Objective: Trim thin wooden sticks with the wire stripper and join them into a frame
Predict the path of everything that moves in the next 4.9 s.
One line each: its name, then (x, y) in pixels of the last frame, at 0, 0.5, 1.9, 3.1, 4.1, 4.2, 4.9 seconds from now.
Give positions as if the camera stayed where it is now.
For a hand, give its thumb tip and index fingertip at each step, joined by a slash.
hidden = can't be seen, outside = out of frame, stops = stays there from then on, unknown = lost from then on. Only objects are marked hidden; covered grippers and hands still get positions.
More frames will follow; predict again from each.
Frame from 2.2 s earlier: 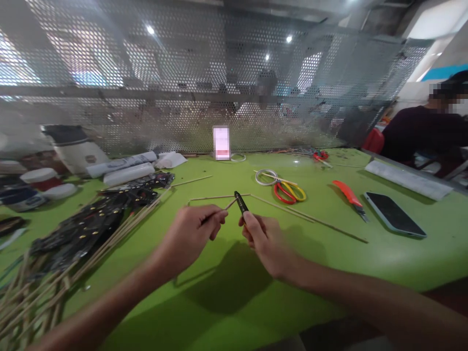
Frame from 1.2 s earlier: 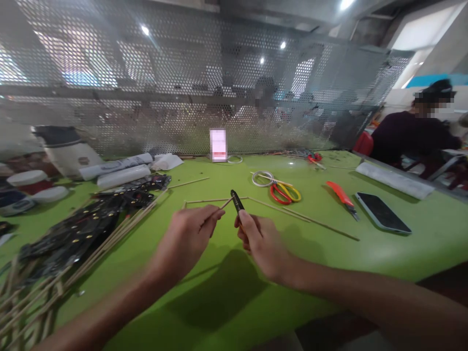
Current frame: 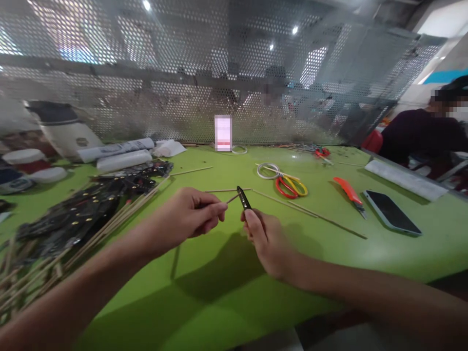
black wire stripper with orange handles: (246, 205) (247, 204) (246, 207) (277, 215) (286, 245) (283, 241) (280, 237)
jointed thin wooden stick frame: (225, 203) (225, 202) (223, 201) (216, 207) (227, 245) stops
left hand: (231, 207)/(212, 230) (222, 209)/(223, 214) (226, 206)/(223, 210) (225, 210)/(238, 200) (235, 246)/(252, 241) (234, 245)/(250, 239) (235, 247)/(248, 239)
right hand: (246, 211)/(247, 230) (246, 209)/(250, 230) (245, 203)/(247, 227) (266, 222)/(270, 218) (276, 258)/(281, 234) (276, 249)/(282, 228) (274, 242)/(281, 225)

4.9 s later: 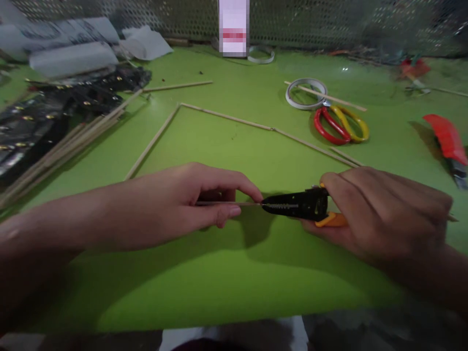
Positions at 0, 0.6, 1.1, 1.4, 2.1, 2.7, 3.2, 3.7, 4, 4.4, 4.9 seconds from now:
black wire stripper with orange handles: (314, 205) (312, 205) (319, 206) (320, 209) (313, 206) (309, 206) (319, 203) (313, 210) (319, 213) (328, 211) (323, 218)
jointed thin wooden stick frame: (219, 203) (223, 196) (226, 197) (226, 199) (219, 198) (216, 196) (228, 192) (228, 208) (225, 202) (222, 203) (218, 197)
left hand: (236, 210)/(260, 200) (242, 200)/(242, 215) (253, 200)/(251, 218) (251, 204)/(250, 219) (247, 202)/(241, 218) (233, 208)/(247, 212) (250, 198)/(260, 196) (255, 198)/(275, 207) (249, 195)/(277, 204) (251, 199)/(275, 203) (246, 193)/(264, 197)
right hand: (303, 211)/(320, 186) (302, 214)/(314, 203) (307, 214)/(320, 206) (309, 213)/(321, 208) (301, 215)/(315, 206) (296, 216)/(311, 205) (308, 210)/(317, 202) (296, 229)/(330, 237) (303, 235)/(322, 238) (311, 231)/(312, 233) (298, 241)/(301, 216)

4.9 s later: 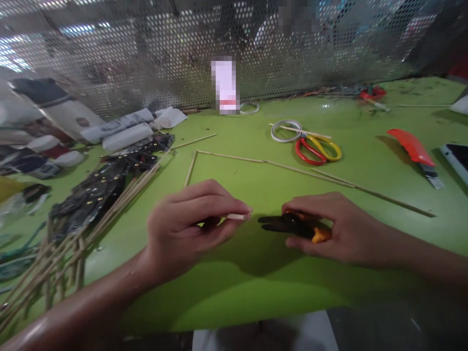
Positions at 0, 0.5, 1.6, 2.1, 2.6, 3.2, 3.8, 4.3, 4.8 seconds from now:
black wire stripper with orange handles: (301, 225) (294, 224) (300, 216) stops
jointed thin wooden stick frame: (223, 216) (225, 229) (229, 215) (234, 217) stops
left hand: (241, 212)/(248, 213) (244, 215)/(251, 217) (247, 216)/(253, 217) (249, 218)/(255, 222) (251, 219)/(255, 221) (249, 218)/(253, 218) (250, 219)/(253, 216) stops
right hand: (285, 244)/(288, 226) (280, 241)/(289, 228) (289, 230)/(308, 214) (288, 226)/(308, 213) (289, 226)/(311, 214) stops

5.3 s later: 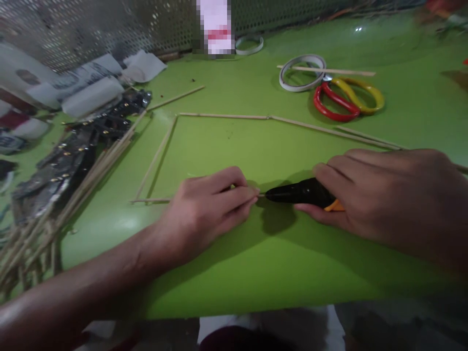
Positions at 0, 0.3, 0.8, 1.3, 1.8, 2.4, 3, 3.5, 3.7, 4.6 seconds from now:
left hand: (254, 198)/(259, 197) (252, 192)/(260, 193) (250, 190)/(257, 192) (250, 191)/(258, 195) (250, 192)/(255, 195) (252, 195)/(256, 196) (257, 198)/(260, 199) (258, 199)/(260, 201) (256, 199)/(260, 199) (253, 195)/(262, 197)
right hand: (302, 203)/(332, 189) (305, 202)/(324, 184) (308, 201)/(324, 184) (307, 201)/(323, 184) (304, 202)/(326, 183) (301, 201)/(330, 188) (302, 200)/(326, 183) (301, 201)/(331, 190) stops

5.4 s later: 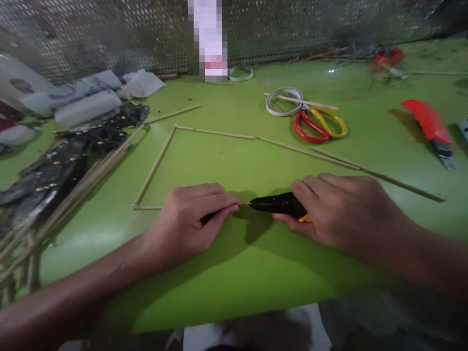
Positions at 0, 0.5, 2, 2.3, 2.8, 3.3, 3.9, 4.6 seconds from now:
black wire stripper with orange handles: (294, 205) (299, 204) (299, 209) (297, 204) (304, 228) (297, 207) (298, 210) (299, 213)
right hand: (281, 211)/(305, 202) (283, 211)/(316, 205) (282, 215)/(319, 210) (282, 216)/(311, 199) (267, 213)/(329, 241) (280, 216)/(313, 207) (277, 215)/(314, 213) (282, 224)/(308, 227)

